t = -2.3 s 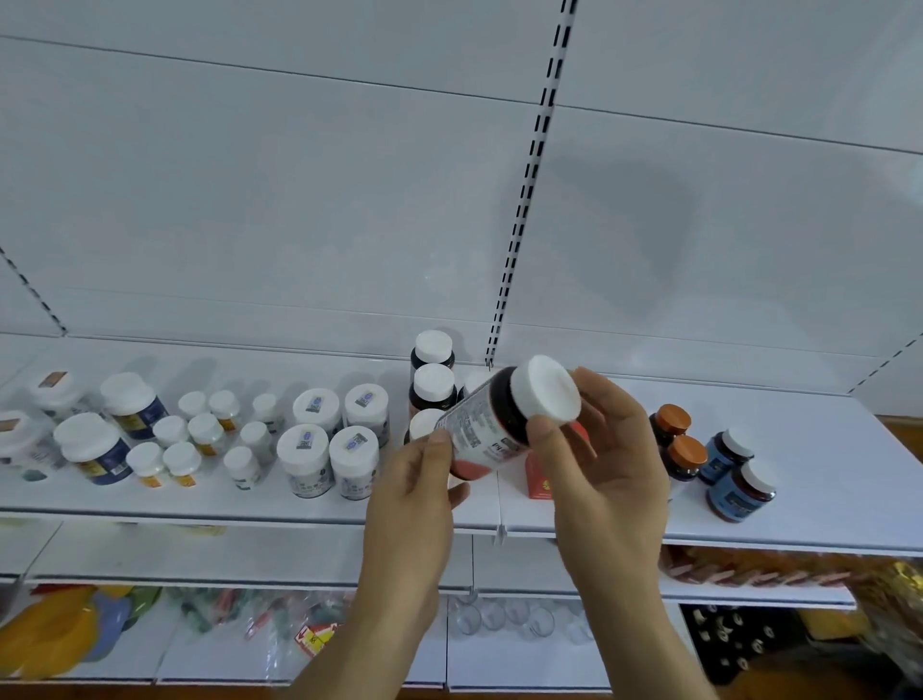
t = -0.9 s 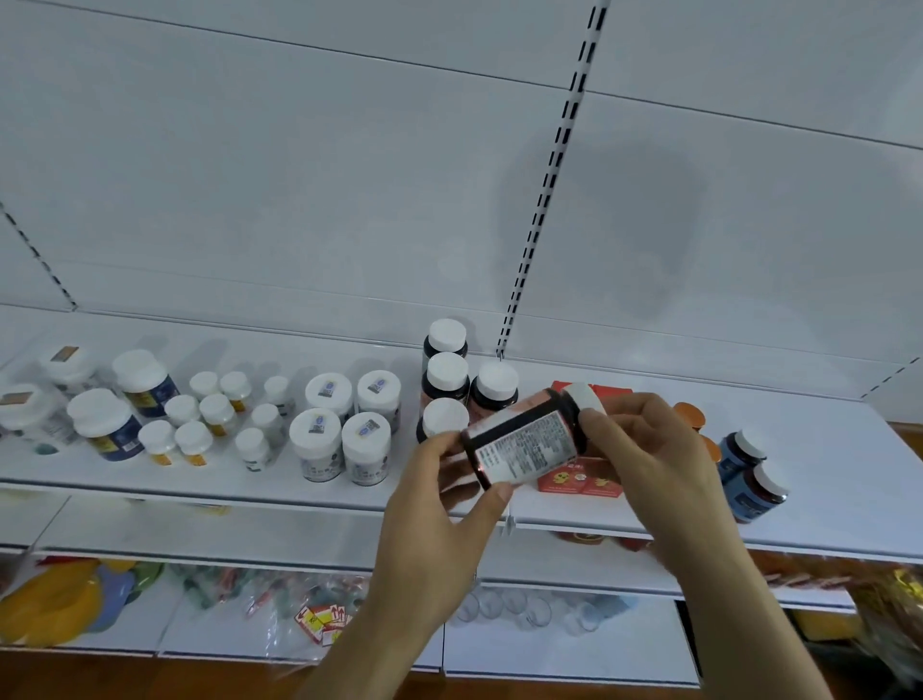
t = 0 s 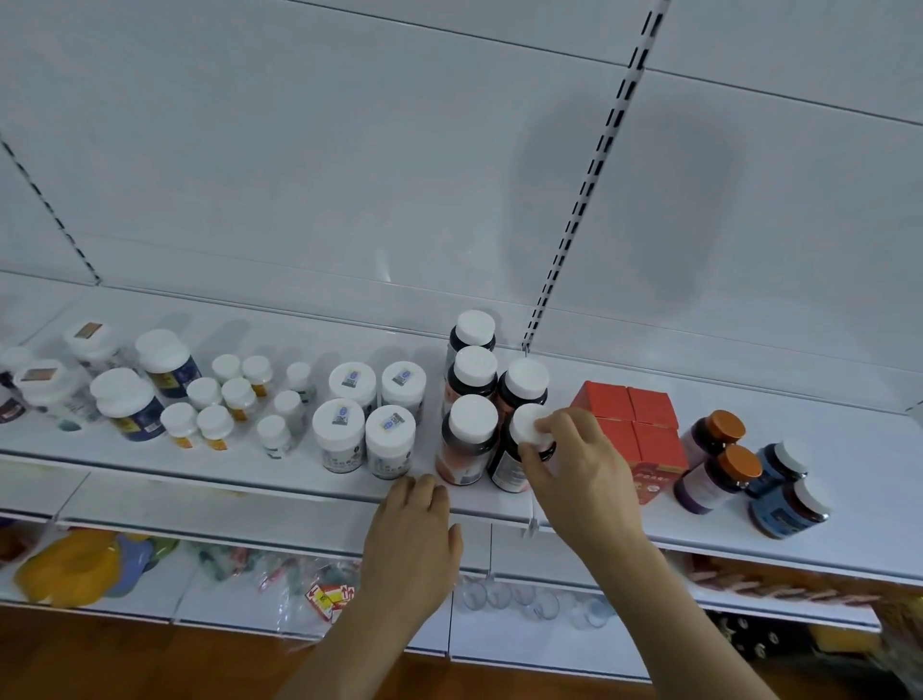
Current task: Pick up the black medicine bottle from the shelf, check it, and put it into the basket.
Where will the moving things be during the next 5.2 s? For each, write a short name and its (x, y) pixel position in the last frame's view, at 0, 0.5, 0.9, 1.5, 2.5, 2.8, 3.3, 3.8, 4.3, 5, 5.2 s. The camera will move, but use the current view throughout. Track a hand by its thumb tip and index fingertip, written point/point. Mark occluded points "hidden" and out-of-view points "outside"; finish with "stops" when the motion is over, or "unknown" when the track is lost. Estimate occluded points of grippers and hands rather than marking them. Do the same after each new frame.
black medicine bottle with white cap: (470, 378) (470, 378) (461, 381) (485, 366) (521, 390) (514, 395) (523, 391) (505, 381) (509, 398) (527, 411) (526, 416)
left hand: (455, 537)/(437, 506) (451, 546)/(440, 509) (451, 517)/(443, 471) (435, 402)/(453, 395) (460, 413)/(463, 404) (455, 419)/(455, 397) (459, 410)/(462, 394) (439, 393)/(452, 389) (441, 398)/(449, 419) (451, 403)/(472, 422) (461, 420)/(491, 432)
right hand: (529, 448)/(547, 434) (495, 373)/(499, 360) (472, 365)/(480, 350) (547, 343)/(557, 337) (587, 415)/(590, 386) (589, 404)/(584, 380) (589, 403)/(589, 361) (576, 394)/(572, 362) (580, 391)/(574, 384) (573, 404)/(597, 388) (545, 423)/(596, 386)

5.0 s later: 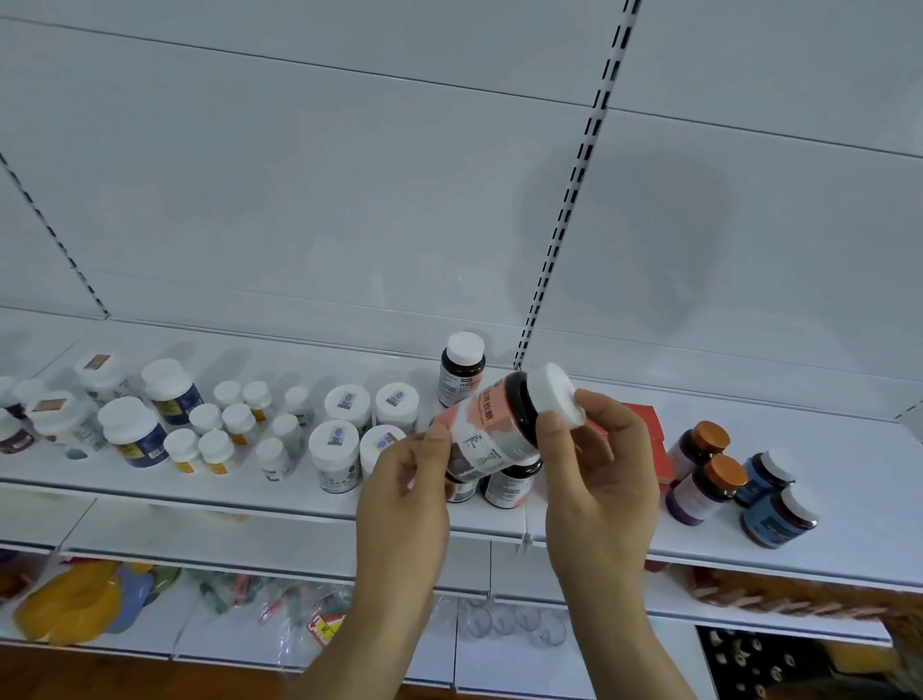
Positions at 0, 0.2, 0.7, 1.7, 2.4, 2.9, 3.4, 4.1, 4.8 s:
black medicine bottle with white cap: (505, 423) (511, 426) (508, 421) (494, 406) (453, 378) (448, 392) (460, 386) stops
black medicine bottle with white cap: (485, 410) (485, 410) (485, 410) (485, 410) (485, 410) (485, 410) (489, 400) (542, 358) (588, 409)
left hand: (437, 419)/(459, 437) (448, 435)/(477, 446) (438, 429)/(458, 435) (498, 462)/(462, 405) (460, 532)/(437, 534) (452, 546)/(439, 546) (452, 514)/(441, 492) (471, 466)/(474, 468) (484, 436)/(480, 415)
right hand: (548, 415)/(571, 400) (520, 433)/(567, 397) (549, 431)/(564, 395) (561, 373)/(567, 384) (474, 367)/(490, 348) (463, 398)/(473, 376) (504, 396)/(519, 381) (592, 316)/(600, 311) (619, 419)/(611, 382)

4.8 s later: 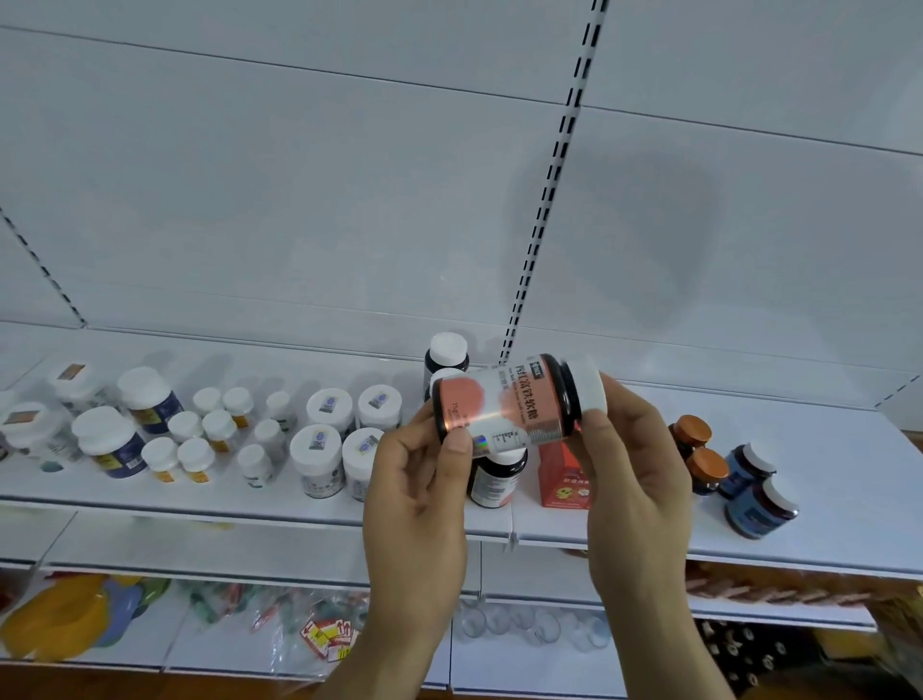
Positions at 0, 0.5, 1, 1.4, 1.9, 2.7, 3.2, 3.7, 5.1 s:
black medicine bottle with white cap: (516, 406) (506, 396) (489, 398) (503, 388) (498, 401) (495, 402) (493, 404) (488, 410) (509, 416)
left hand: (458, 436)/(455, 415) (448, 425)/(454, 418) (425, 417)/(437, 414) (453, 428)/(437, 379) (444, 426)/(442, 396) (469, 439)/(447, 398) (447, 428)/(451, 416) (409, 423)/(443, 419) (491, 446)/(452, 379)
right hand: (594, 415)/(586, 378) (578, 400)/(574, 377) (567, 402)/(562, 381) (576, 400)/(572, 384) (562, 392)/(560, 380) (565, 389)/(559, 384) (566, 397)/(560, 388) (531, 416)/(566, 373) (577, 417)/(567, 422)

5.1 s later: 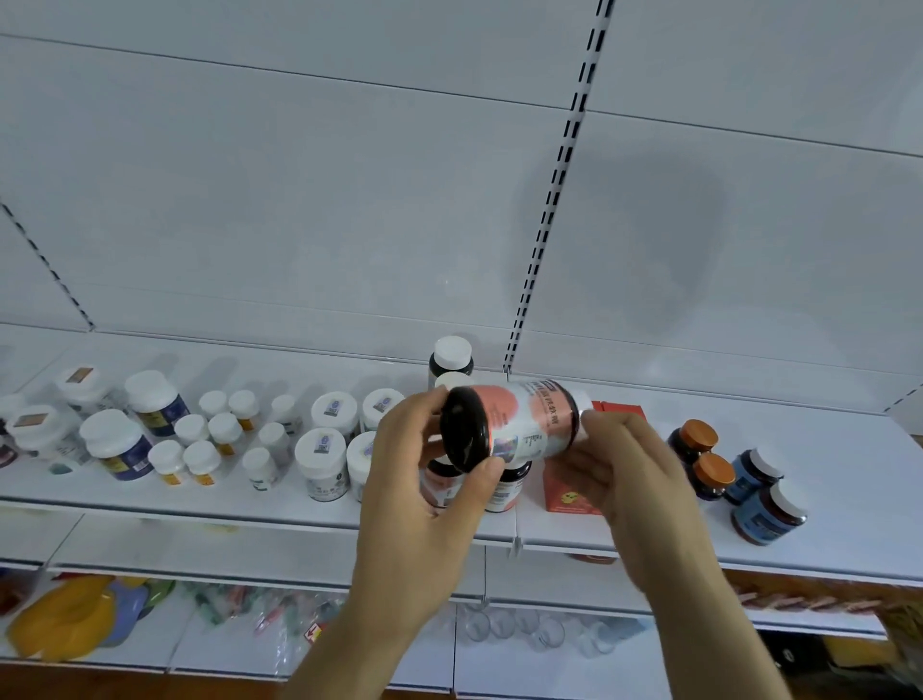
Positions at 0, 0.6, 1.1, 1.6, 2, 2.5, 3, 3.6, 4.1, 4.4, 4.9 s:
black medicine bottle with white cap: (512, 423) (519, 363) (491, 402) stops
black medicine bottle with white cap: (450, 358) (450, 358) (450, 358) (434, 357) (422, 355) (448, 316) (516, 419) (526, 422) (491, 405) (486, 373) (474, 375)
left hand: (495, 452)/(455, 385) (451, 500)/(436, 491) (441, 510)/(431, 509) (441, 517)/(432, 507) (433, 523)/(427, 508) (427, 466)/(424, 493) (456, 413)/(457, 406) (456, 411)/(460, 404) (452, 426)/(451, 393) (456, 408)/(456, 378) (430, 401)/(442, 392)
right hand: (581, 423)/(571, 427) (542, 341)/(557, 335) (497, 399)/(509, 383) (450, 351)/(461, 344) (447, 336)/(457, 327) (516, 293)/(524, 290) (593, 406)/(590, 400) (586, 409)/(588, 391) (578, 405)/(575, 382) (589, 387)/(581, 358) (573, 385)/(571, 362)

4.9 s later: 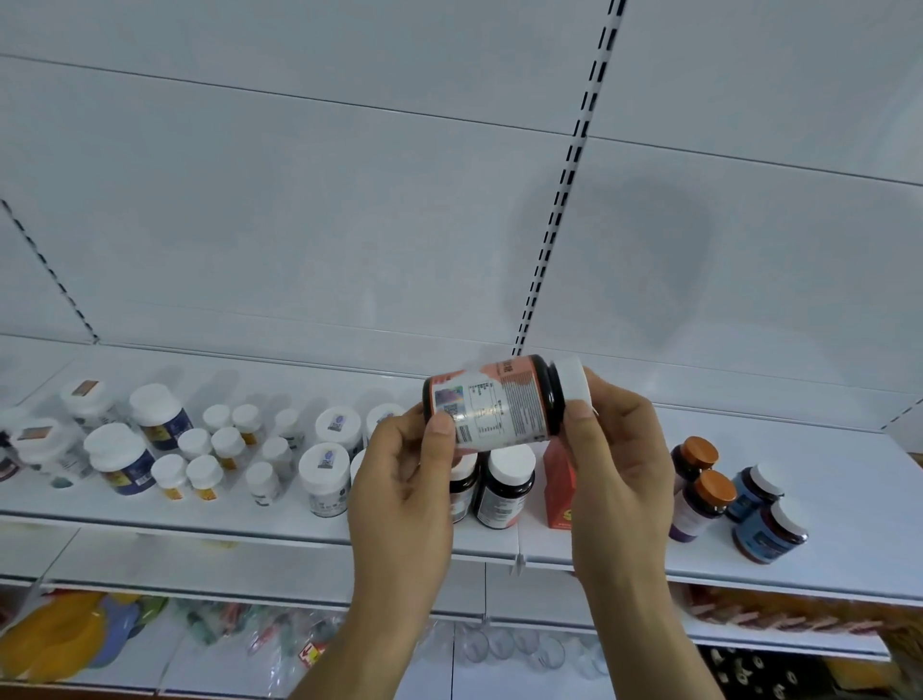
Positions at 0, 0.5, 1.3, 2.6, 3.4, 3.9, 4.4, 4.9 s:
black medicine bottle with white cap: (505, 403) (509, 407) (527, 424) (520, 418) (532, 405) (533, 441) (558, 448) (800, 538)
left hand: (440, 418)/(450, 409) (447, 418)/(458, 426) (476, 446)/(474, 440) (450, 414)/(475, 423) (513, 461)/(463, 374) (547, 508)/(522, 438) (567, 511)/(539, 452) (672, 575)/(642, 497)
right hand: (579, 403)/(576, 380) (577, 417)/(581, 385) (534, 411)/(584, 399) (555, 428)/(587, 379) (589, 400)/(583, 380) (538, 435)/(572, 375) (579, 416)/(591, 391) (800, 526)/(846, 496)

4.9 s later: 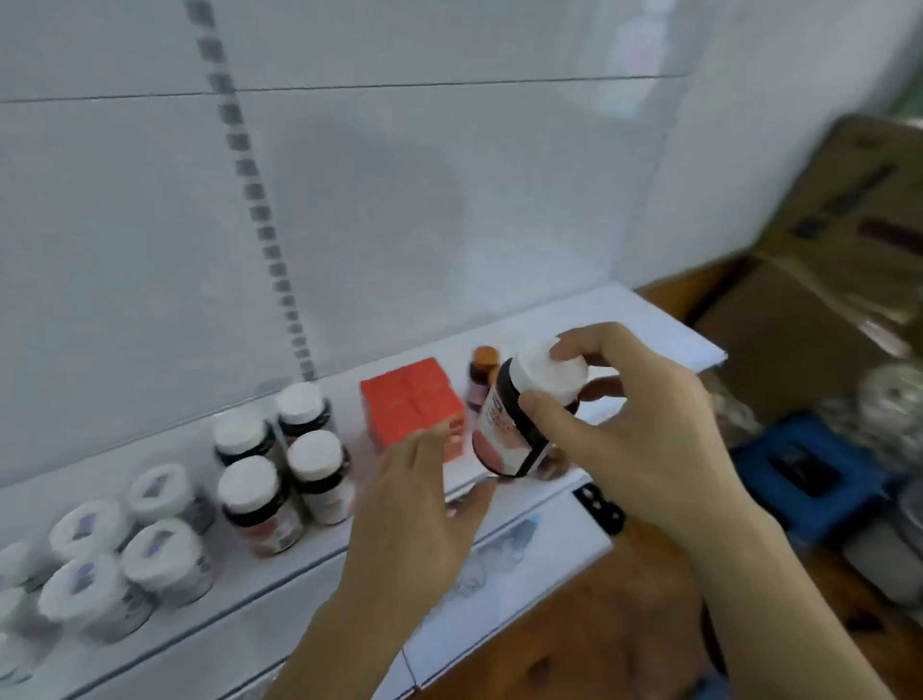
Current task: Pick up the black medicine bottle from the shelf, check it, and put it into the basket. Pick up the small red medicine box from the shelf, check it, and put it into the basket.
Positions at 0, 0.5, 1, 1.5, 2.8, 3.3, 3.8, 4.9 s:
black medicine bottle with white cap: (525, 411) outside outside outside hidden hidden hidden hidden
left hand: (488, 482)/(450, 428) outside/(836, 645) outside outside outside outside/(849, 562) outside/(428, 689) (441, 542)/(417, 523)
right hand: (527, 400)/(551, 360) outside outside outside outside outside outside/(557, 548) (436, 448)/(428, 423)

